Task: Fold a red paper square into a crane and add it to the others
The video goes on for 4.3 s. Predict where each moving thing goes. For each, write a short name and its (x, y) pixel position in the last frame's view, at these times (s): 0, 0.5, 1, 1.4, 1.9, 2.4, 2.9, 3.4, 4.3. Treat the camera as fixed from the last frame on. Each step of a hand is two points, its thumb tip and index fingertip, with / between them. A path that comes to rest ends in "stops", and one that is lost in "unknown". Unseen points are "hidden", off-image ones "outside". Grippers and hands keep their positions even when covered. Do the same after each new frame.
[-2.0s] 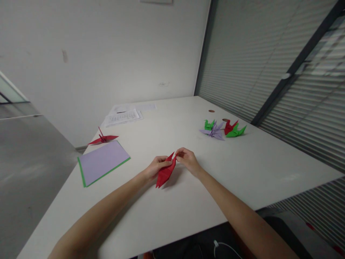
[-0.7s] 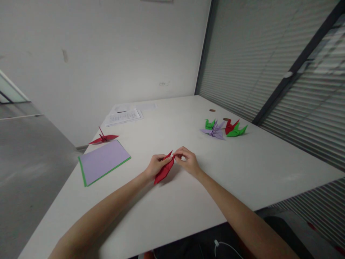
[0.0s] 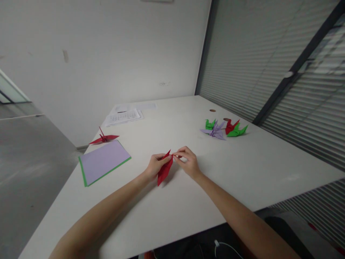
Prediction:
red paper crane: (165, 168) (165, 167) (165, 168) (164, 168) (163, 168) (164, 171) (168, 164) (175, 156) (170, 151)
left hand: (173, 156)/(172, 160) (172, 155)/(172, 158) (172, 156)/(172, 158) (172, 155)/(171, 158) (172, 155)/(171, 158) (172, 156)/(171, 159) (169, 152)/(170, 149) (174, 162)/(175, 156) (171, 157)/(169, 152)
right hand: (174, 157)/(172, 156) (174, 157)/(173, 157) (173, 157)/(174, 158) (173, 157)/(173, 159) (172, 158)/(173, 160) (172, 159)/(173, 161) (173, 157)/(175, 160) (180, 148)/(180, 151) (175, 155)/(174, 154)

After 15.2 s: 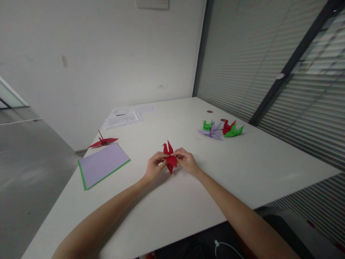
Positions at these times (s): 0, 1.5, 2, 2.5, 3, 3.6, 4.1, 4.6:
red paper crane: (170, 158) (175, 152) (169, 157) (169, 157) (169, 157) (168, 157) (174, 154) (171, 157)
left hand: (169, 160)/(169, 157) (169, 159)/(166, 150) (169, 158)/(168, 154) (169, 159)/(169, 155) (169, 158)/(167, 150) (168, 160)/(167, 155) (171, 161)/(170, 157) (169, 159)/(167, 153)
right hand: (173, 159)/(170, 156) (175, 156)/(178, 154) (174, 157)/(174, 155) (173, 159)/(170, 154) (172, 159)/(170, 154) (175, 158)/(170, 154) (178, 151)/(176, 152) (175, 155)/(172, 153)

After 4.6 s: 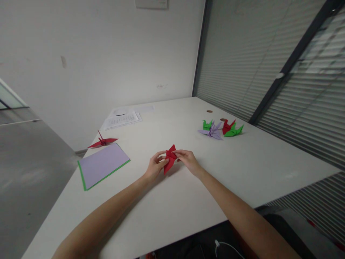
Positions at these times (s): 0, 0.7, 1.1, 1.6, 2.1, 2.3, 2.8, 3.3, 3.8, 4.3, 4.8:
left hand: (169, 159)/(167, 152) (170, 161)/(164, 150) (171, 160)/(172, 162) (172, 161)/(173, 162) (172, 161)/(173, 163) (166, 156)/(168, 154) (165, 155)/(164, 155) (165, 154)/(168, 155) (174, 163)/(178, 166) stops
right hand: (175, 155)/(172, 153) (175, 153)/(173, 152) (173, 157)/(173, 155) (172, 158)/(172, 155) (172, 159)/(172, 157) (173, 157)/(171, 156) (173, 155)/(172, 155) (175, 154)/(173, 151) (180, 151)/(182, 145) (175, 154)/(174, 153) (175, 155)/(174, 157)

